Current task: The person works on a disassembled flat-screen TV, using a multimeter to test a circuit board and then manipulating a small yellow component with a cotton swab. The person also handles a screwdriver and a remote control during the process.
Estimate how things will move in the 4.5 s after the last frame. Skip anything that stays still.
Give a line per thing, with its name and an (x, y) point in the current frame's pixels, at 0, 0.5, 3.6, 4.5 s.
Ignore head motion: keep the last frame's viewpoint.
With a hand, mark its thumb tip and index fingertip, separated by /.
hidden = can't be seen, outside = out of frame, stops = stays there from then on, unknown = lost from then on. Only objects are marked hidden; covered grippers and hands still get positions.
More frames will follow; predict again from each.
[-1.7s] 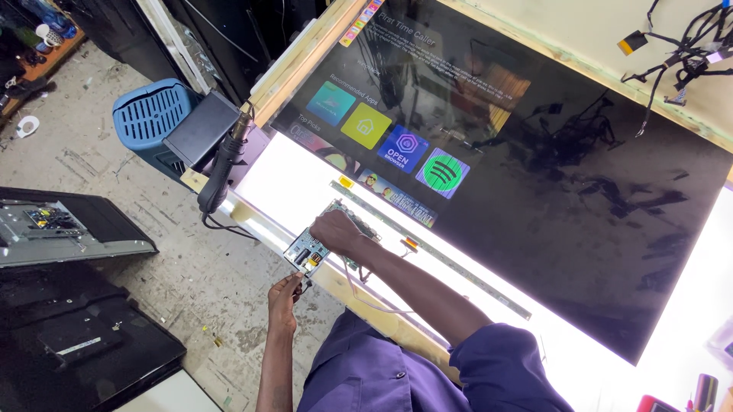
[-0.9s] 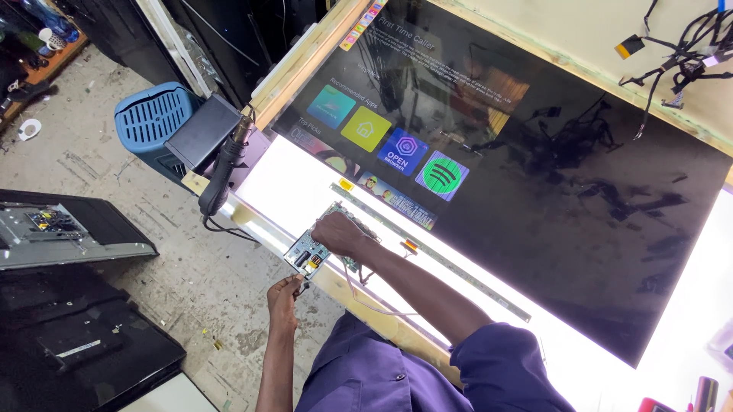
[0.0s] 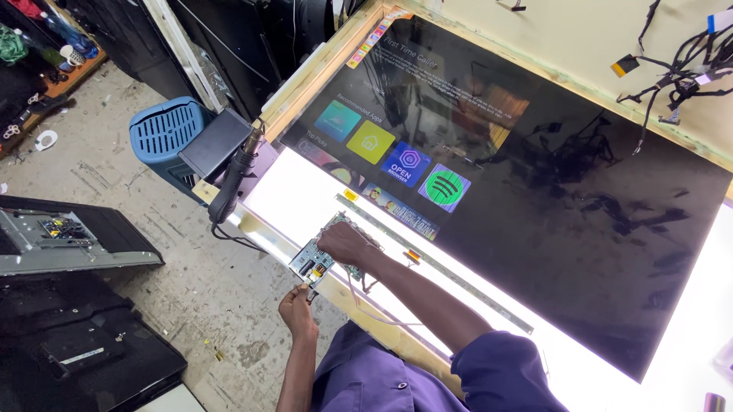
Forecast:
small white cotton wad: hidden hidden (436, 384) outside
thin black power cord with connector: (312, 295) (308, 295) hidden (408, 376)
left hand: (306, 285)/(310, 286) (303, 284)/(305, 286) (439, 395)/(438, 392) outside/(470, 411)
right hand: (325, 245)/(331, 251) (323, 246)/(329, 250) (438, 378)/(431, 379) outside

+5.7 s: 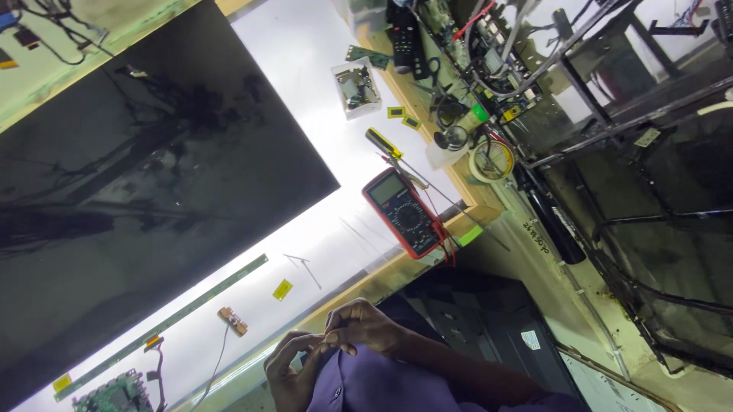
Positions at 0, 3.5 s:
right hand: (326, 339)/(330, 343) (456, 129)/(459, 131)

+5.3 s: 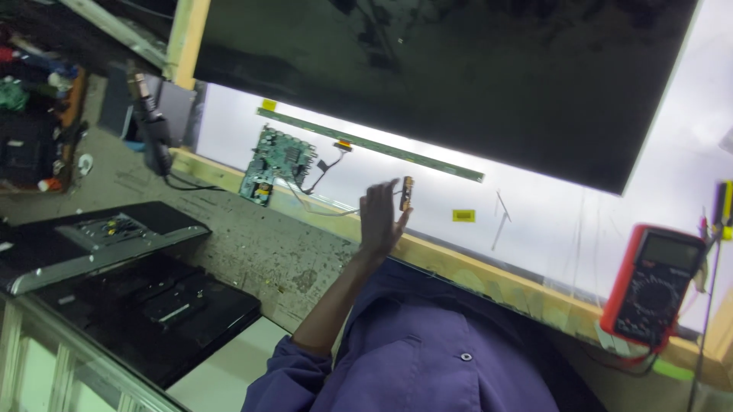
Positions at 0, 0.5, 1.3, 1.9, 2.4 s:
small white cotton wad: hidden hidden (528, 267) (484, 224) (480, 187)
left hand: (411, 211)/(398, 181) (385, 203)/(371, 181) (453, 220)/(457, 199) (460, 221)/(452, 197) (452, 218)/(452, 187)

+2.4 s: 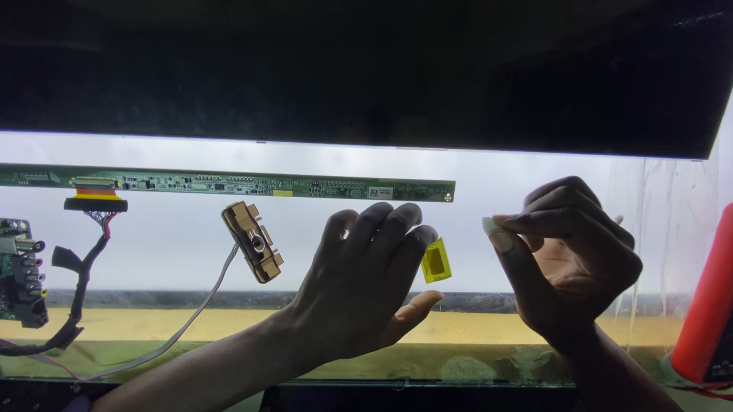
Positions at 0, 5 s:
left hand: (437, 292)/(422, 234) (404, 272)/(393, 290)

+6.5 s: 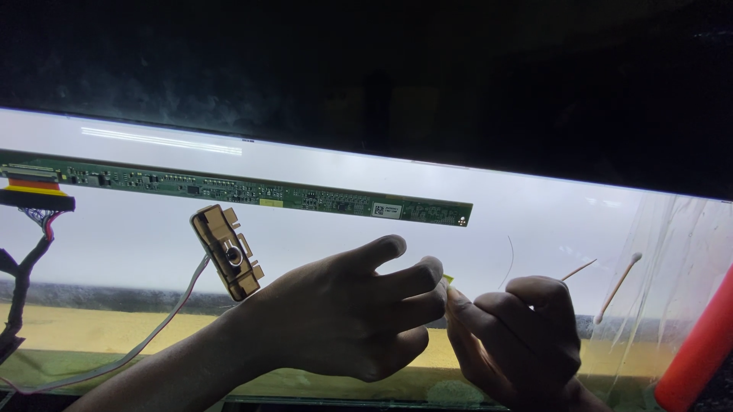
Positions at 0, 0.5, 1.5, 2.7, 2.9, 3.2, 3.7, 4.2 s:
small yellow flex chip film: (448, 279) (446, 279) (443, 279) (432, 337) (445, 310) (448, 323) (482, 363) hidden
small white cotton wad: (448, 288) (452, 280) (448, 282) (620, 314) (672, 374) outside outside outside
left hand: (418, 314)/(402, 319) (412, 313)/(383, 329) (417, 313)/(382, 329) (437, 377)/(436, 323) (436, 331)/(446, 306) (439, 351)/(450, 342) (472, 373)/(485, 375) (486, 372)/(498, 376)
right hand: (458, 297)/(456, 301) (464, 286)/(464, 294) (463, 287)/(463, 295) (617, 313)/(612, 326) (663, 372)/(651, 388) outside outside outside

